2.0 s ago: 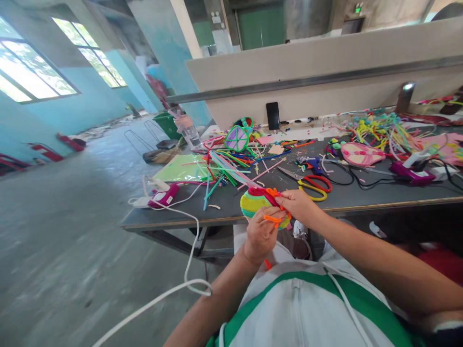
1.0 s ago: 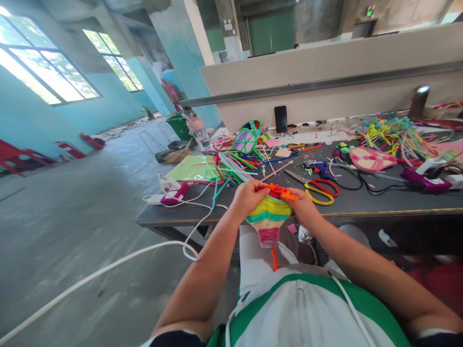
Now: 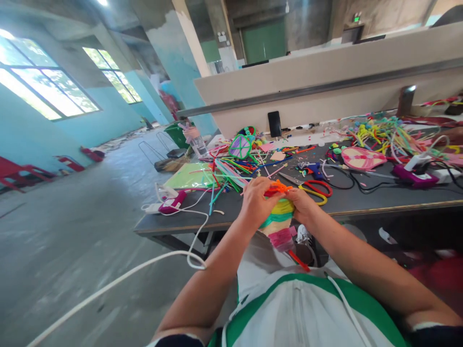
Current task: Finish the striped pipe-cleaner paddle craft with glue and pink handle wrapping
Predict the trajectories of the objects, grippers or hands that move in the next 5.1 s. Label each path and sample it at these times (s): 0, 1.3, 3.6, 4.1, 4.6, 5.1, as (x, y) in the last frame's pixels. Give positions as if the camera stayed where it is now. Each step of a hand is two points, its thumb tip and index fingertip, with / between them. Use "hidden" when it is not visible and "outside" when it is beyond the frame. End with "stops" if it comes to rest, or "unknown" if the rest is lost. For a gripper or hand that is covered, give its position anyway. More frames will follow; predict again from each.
striped pipe-cleaner paddle: (279, 215) (280, 219) (283, 217) (291, 199) (294, 211) (285, 205)
left hand: (280, 193)/(277, 188) (266, 199)/(267, 201) (263, 199)/(260, 193) (277, 215)/(273, 196) (279, 219)/(280, 209) (255, 209)/(262, 203)
right hand: (277, 196)/(278, 192) (280, 197)/(282, 194) (292, 193)/(288, 186) (318, 184)/(317, 176) (316, 193)/(307, 190) (308, 197)/(301, 195)

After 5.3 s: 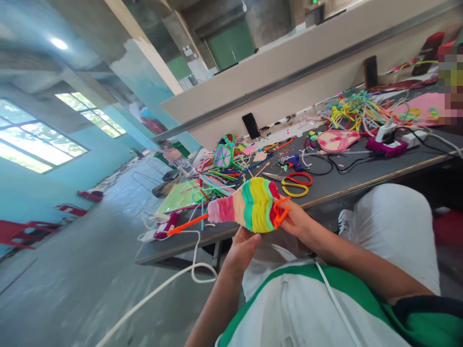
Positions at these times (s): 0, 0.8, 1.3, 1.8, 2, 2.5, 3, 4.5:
striped pipe-cleaner paddle: (251, 205) (249, 208) (246, 205) (230, 211) (228, 214) (234, 215) (238, 213) (231, 217)
left hand: (260, 234)/(258, 215) (261, 229)/(258, 218) (257, 227)/(258, 216) (247, 227)/(242, 211) (244, 230)/(239, 213) (246, 233)/(246, 218) (249, 232)/(250, 220) (248, 228)/(243, 217)
right hand: (274, 201)/(269, 196) (269, 207)/(267, 202) (269, 207)/(264, 202) (267, 219)/(258, 211) (263, 223)/(254, 225) (261, 217)/(270, 221) (267, 213)/(273, 217) (259, 221)/(265, 220)

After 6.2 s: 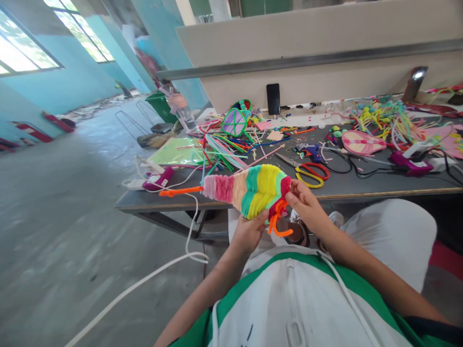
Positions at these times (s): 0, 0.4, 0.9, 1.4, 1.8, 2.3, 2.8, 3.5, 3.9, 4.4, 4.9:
striped pipe-cleaner paddle: (255, 190) (259, 190) (255, 191) (265, 191) (279, 177) (293, 163) (305, 161) (339, 149) (330, 156) (326, 164) (302, 164)
left hand: (268, 211)/(264, 197) (270, 212)/(269, 199) (267, 212)/(265, 198) (273, 216)/(273, 203) (258, 206)/(256, 199) (282, 218)/(290, 211) (273, 204)/(276, 206) (277, 188)/(273, 201) (292, 194)/(288, 209) (284, 178)/(281, 191) (270, 178)/(272, 170)

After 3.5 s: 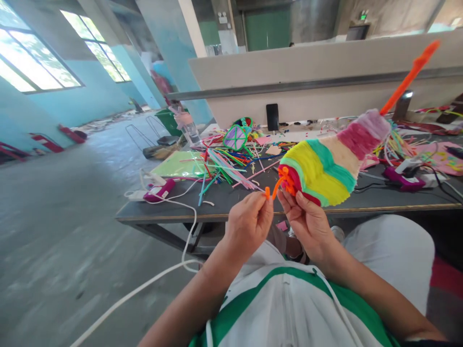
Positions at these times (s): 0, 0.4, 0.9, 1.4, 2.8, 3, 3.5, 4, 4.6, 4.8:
striped pipe-cleaner paddle: (326, 168) (318, 173) (315, 181) (294, 180) (292, 186) (290, 186) (290, 187) (286, 190) (279, 196) (282, 196)
left hand: (269, 203)/(265, 215) (284, 209)/(280, 223) (277, 193)/(274, 206) (264, 193)/(266, 185) (246, 197)/(246, 200) (236, 194)/(235, 198) (240, 198)/(245, 195) (266, 206)/(266, 209) (261, 207)/(262, 209) (262, 207)/(262, 209)
right hand: (296, 193)/(297, 189) (287, 200)/(294, 193) (280, 207)/(287, 202) (292, 204)/(288, 198) (288, 218)/(290, 211) (286, 219)/(291, 208) (285, 216)/(288, 209) (282, 217)/(282, 205) (286, 215)/(279, 206) (286, 218)/(283, 207)

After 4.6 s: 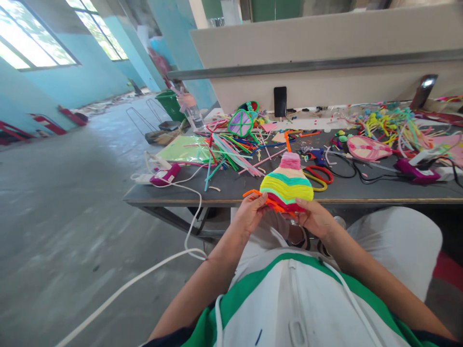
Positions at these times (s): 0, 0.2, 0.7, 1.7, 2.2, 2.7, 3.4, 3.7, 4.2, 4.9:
striped pipe-cleaner paddle: (288, 183) (290, 183) (293, 181) (284, 176) (281, 160) (282, 161) stops
left hand: (268, 193)/(269, 196) (270, 193)/(270, 196) (267, 191)/(268, 193) (283, 144)/(287, 146) (280, 143)/(280, 141) (281, 145)/(281, 147) (280, 147)/(283, 146) (280, 146)/(283, 145) (281, 146)/(283, 147) (282, 149)/(282, 143)
right hand: (295, 202)/(287, 193) (294, 205)/(291, 194) (292, 204)/(292, 193) (295, 153)/(296, 148) (289, 135)/(292, 136) (292, 138)/(291, 138) (294, 140)/(290, 143) (293, 140)/(289, 143) (290, 140)/(286, 143) (289, 143)/(289, 143)

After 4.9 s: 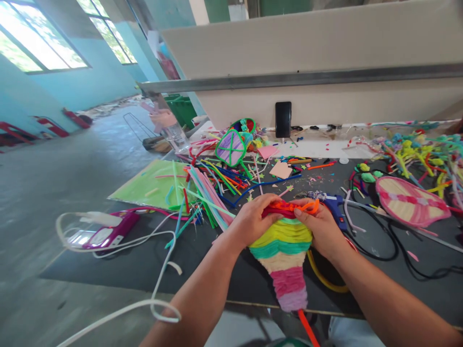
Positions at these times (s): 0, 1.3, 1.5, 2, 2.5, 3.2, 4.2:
striped pipe-cleaner paddle: (282, 249) (280, 255) (280, 257) (266, 252) (257, 254) (254, 255) (256, 265)
red and yellow handled scissors: (323, 269) (323, 269) (323, 269) (323, 269) (312, 249) (356, 280) (314, 237)
left hand: (282, 216)/(282, 202) (280, 212)/(279, 210) (282, 214)/(279, 213) (266, 214)/(266, 210) (256, 214)/(257, 210) (255, 215)/(257, 211) (259, 221)/(261, 215)
right hand: (295, 211)/(294, 205) (295, 209)/(292, 209) (290, 214)/(292, 213) (362, 203)/(355, 182) (329, 265)/(318, 239) (355, 284)/(338, 249) (329, 245)/(315, 232)

